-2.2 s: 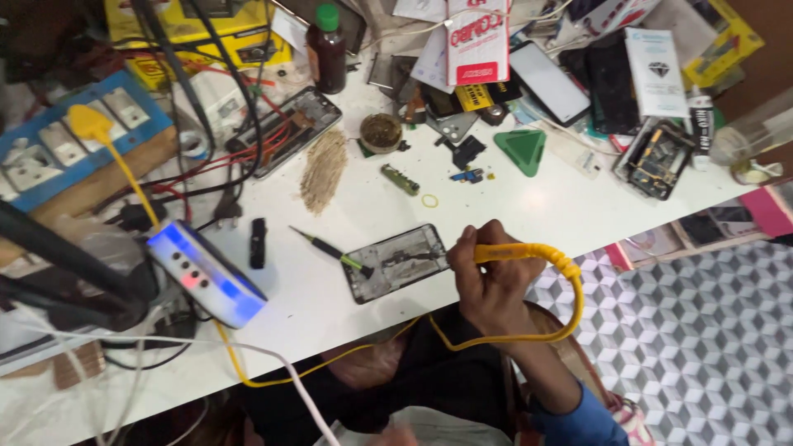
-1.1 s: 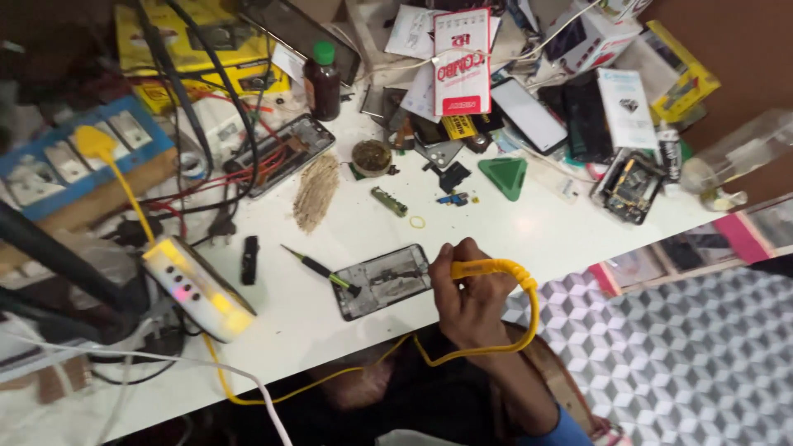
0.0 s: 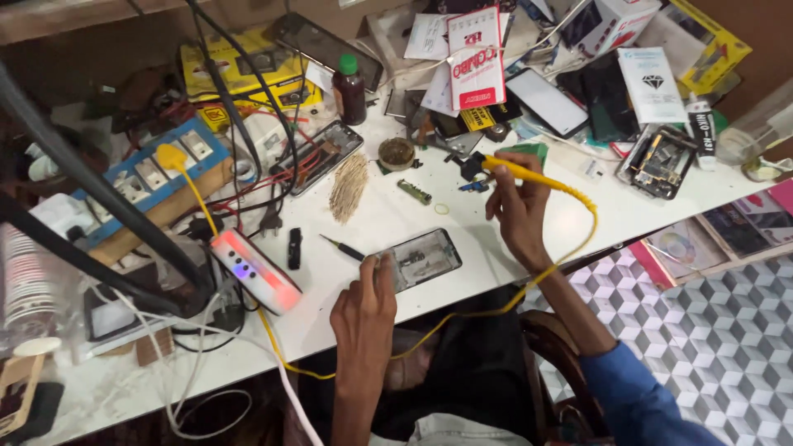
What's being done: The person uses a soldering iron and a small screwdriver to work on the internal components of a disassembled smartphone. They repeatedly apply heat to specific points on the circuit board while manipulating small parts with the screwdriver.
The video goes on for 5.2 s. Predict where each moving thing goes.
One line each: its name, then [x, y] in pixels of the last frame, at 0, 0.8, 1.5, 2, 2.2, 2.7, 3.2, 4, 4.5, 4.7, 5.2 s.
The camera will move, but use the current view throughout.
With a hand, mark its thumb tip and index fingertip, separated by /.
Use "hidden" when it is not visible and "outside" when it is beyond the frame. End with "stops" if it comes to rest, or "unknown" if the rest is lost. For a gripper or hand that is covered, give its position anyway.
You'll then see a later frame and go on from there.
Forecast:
yellow soldering iron: [498, 165] [450, 169] [531, 185] [533, 223] [538, 226] [537, 229] [536, 236] [519, 244] [524, 243] stops
small black and green screwdriver: [352, 253] [352, 261] [378, 268] [386, 247] [379, 246] [392, 241] [394, 237] [399, 236] [395, 239] [391, 247] [405, 249]
left hand: [374, 296]/[381, 256] [366, 296]/[382, 265] [385, 271]/[378, 260] [386, 255]/[375, 243] [381, 254]/[371, 241] [393, 247]/[384, 234] [396, 242]/[389, 230] [401, 241]/[396, 229] [396, 245]/[390, 232] [388, 252]/[382, 238] [402, 257]/[397, 244]
right hand: [504, 167]/[501, 158] [447, 175]/[445, 160] [563, 178]/[541, 181] [563, 207]/[543, 217] [570, 211]/[546, 220] [569, 214]/[547, 226] [567, 220]/[547, 230] [548, 226]/[530, 238] [555, 223]/[534, 237] stops

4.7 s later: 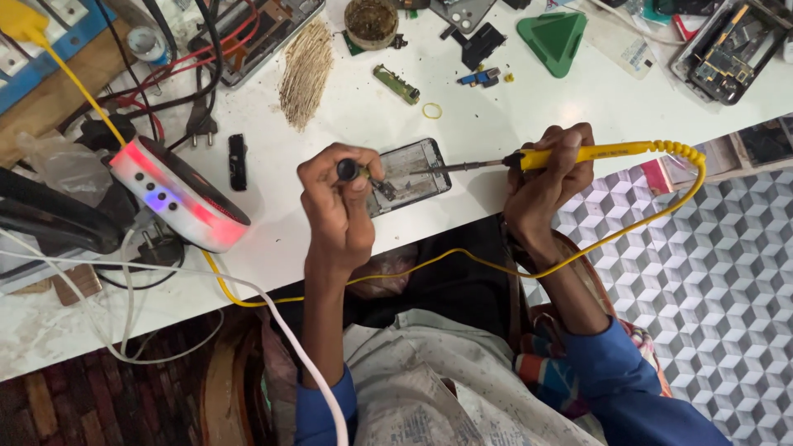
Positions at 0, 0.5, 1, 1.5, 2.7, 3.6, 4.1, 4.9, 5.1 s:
yellow soldering iron: [534, 159] [538, 160] [537, 156] [530, 158] [523, 157] [500, 163] [500, 178] [493, 46] [461, 33]
small black and green screwdriver: [358, 173] [377, 176] [373, 160] [372, 161] [364, 172] [391, 180] [383, 171] [365, 172] [363, 171]
small dark phone circuit board: [385, 190] [402, 172] [399, 171] [400, 174] [406, 173] hidden hidden hidden hidden
left hand: [359, 173]/[351, 153] [378, 178]/[372, 159] [374, 164]/[368, 149] [372, 165]/[366, 149] [372, 186]/[373, 150] [396, 196]/[393, 150] [390, 190]/[388, 136] [374, 192]/[370, 134] [371, 191]/[369, 134]
right hand: [580, 135]/[548, 149] [584, 135]/[553, 150] [584, 135]/[557, 146] [571, 134]/[545, 150] [562, 131]/[538, 146] [497, 145]/[500, 121] [491, 155]/[497, 156] [500, 43]/[499, 32] [455, 38]/[462, 22]

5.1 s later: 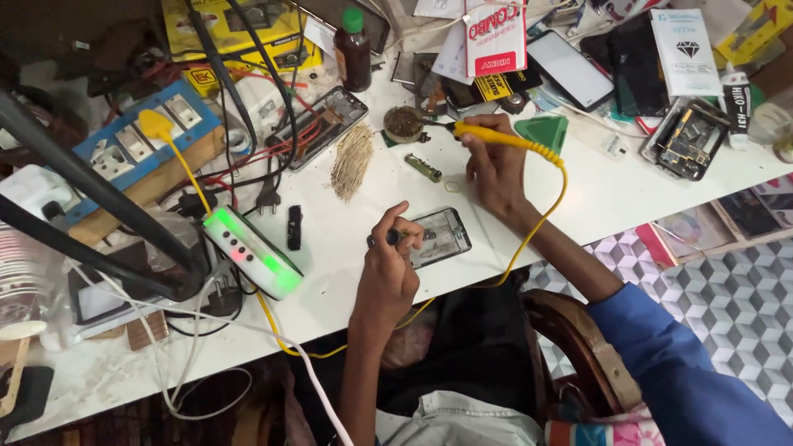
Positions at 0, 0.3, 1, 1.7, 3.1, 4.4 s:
yellow soldering iron: [471, 131] [467, 135] [562, 180] [536, 239] [538, 224] [534, 228]
left hand: [401, 253]/[401, 204] [405, 250]/[402, 209] [404, 245]/[396, 214] [401, 243]/[393, 222] [396, 251]/[393, 227] [403, 242]/[397, 232]
right hand: [467, 134]/[471, 123] [465, 140]/[468, 129] [576, 188]/[565, 173] [565, 228]/[543, 231] [570, 206]/[543, 218] [563, 211]/[543, 221]

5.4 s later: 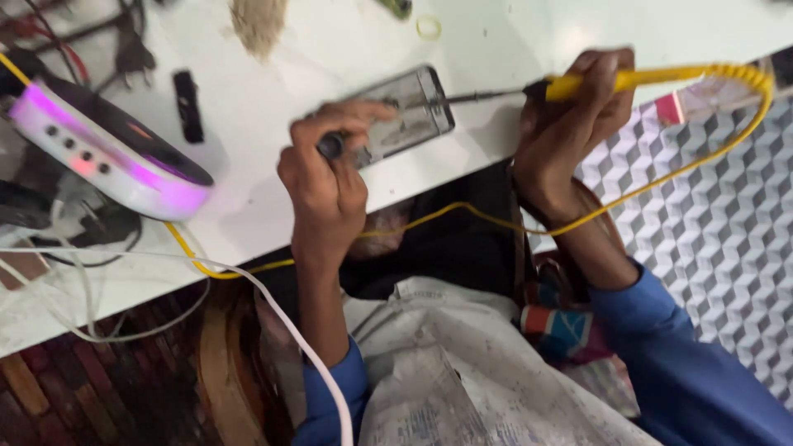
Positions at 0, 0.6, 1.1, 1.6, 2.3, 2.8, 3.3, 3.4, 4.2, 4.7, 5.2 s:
small black and green screwdriver: [337, 142] [340, 154] [345, 148] [347, 137] [326, 141] [337, 145] [350, 143] [348, 145] [320, 137] [344, 130] [336, 132]
left hand: [338, 140]/[349, 122] [349, 133]/[360, 124] [342, 136]/[356, 121] [344, 145]/[356, 119] [343, 136]/[345, 119] [355, 134]/[359, 123] [364, 142]/[370, 131] [363, 145]/[369, 133] [332, 137]/[336, 122] [355, 120]/[360, 112] [349, 126]/[358, 117]

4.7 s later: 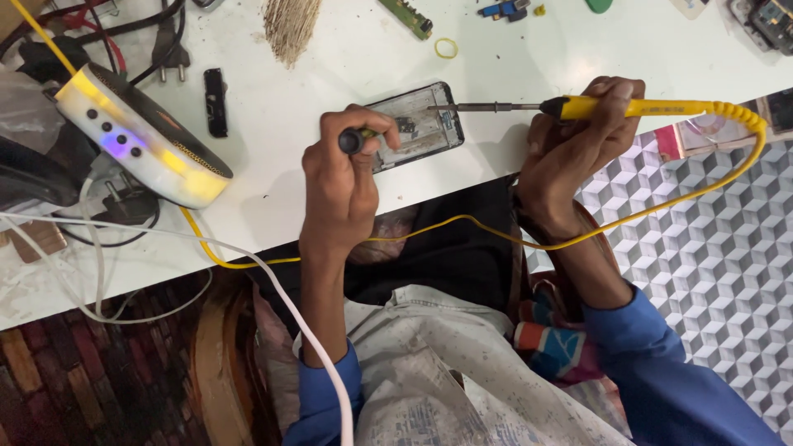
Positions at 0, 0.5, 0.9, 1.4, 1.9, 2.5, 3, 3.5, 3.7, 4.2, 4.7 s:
yellow soldering iron: [576, 108] [579, 105] [579, 104] [580, 103] [586, 100] [574, 108] [571, 108] [566, 114] [563, 113] [567, 110] [563, 121]
small black and green screwdriver: [361, 136] [352, 137] [360, 136] [368, 127] [361, 108] [366, 92] [378, 88] [388, 92] [389, 91] [384, 97] [392, 98]
left hand: [372, 127]/[377, 121] [366, 133]/[374, 125] [368, 132]/[379, 127] [382, 136]/[392, 123] [375, 106]/[382, 85] [379, 96]/[392, 69] [400, 93]/[400, 65] [408, 89]/[405, 94] [412, 89]/[405, 96] [405, 95]/[403, 105] [410, 96]/[411, 102]
right hand: [632, 94]/[595, 100] [636, 97]/[600, 98] [635, 94]/[600, 94] [636, 95]/[594, 97] [638, 102]/[601, 92] [632, 103]/[591, 102] [629, 103]/[586, 104] [623, 102]/[584, 107] [615, 97]/[583, 104] [621, 87]/[584, 107] [615, 103]/[587, 107]

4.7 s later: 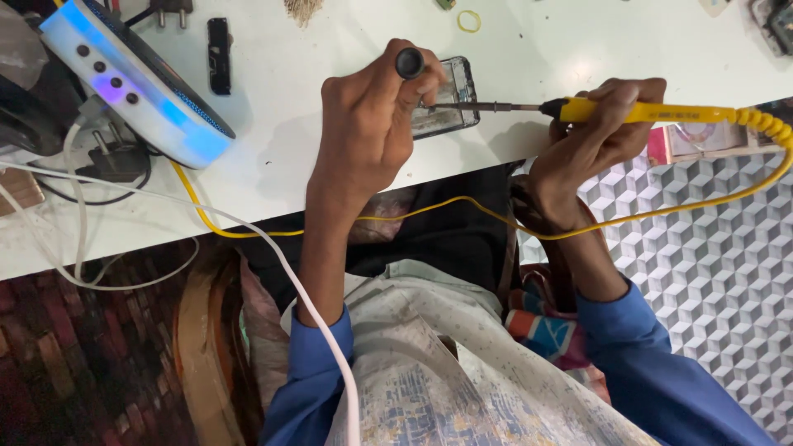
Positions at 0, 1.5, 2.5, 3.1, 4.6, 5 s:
yellow soldering iron: [577, 110] [548, 97] [548, 139] [558, 123] outside outside
small black and green screwdriver: [411, 67] [423, 60] [417, 68] [418, 70] [406, 89] [406, 100]
left hand: [431, 66]/[430, 74] [435, 67]/[439, 63] [431, 73]/[436, 69] [428, 74]/[436, 66] [416, 83]/[426, 83] [424, 87]/[429, 89]
right hand: [634, 95]/[602, 97] [520, 66]/[515, 90] [524, 116]/[533, 96] [530, 90]/[524, 126] outside outside

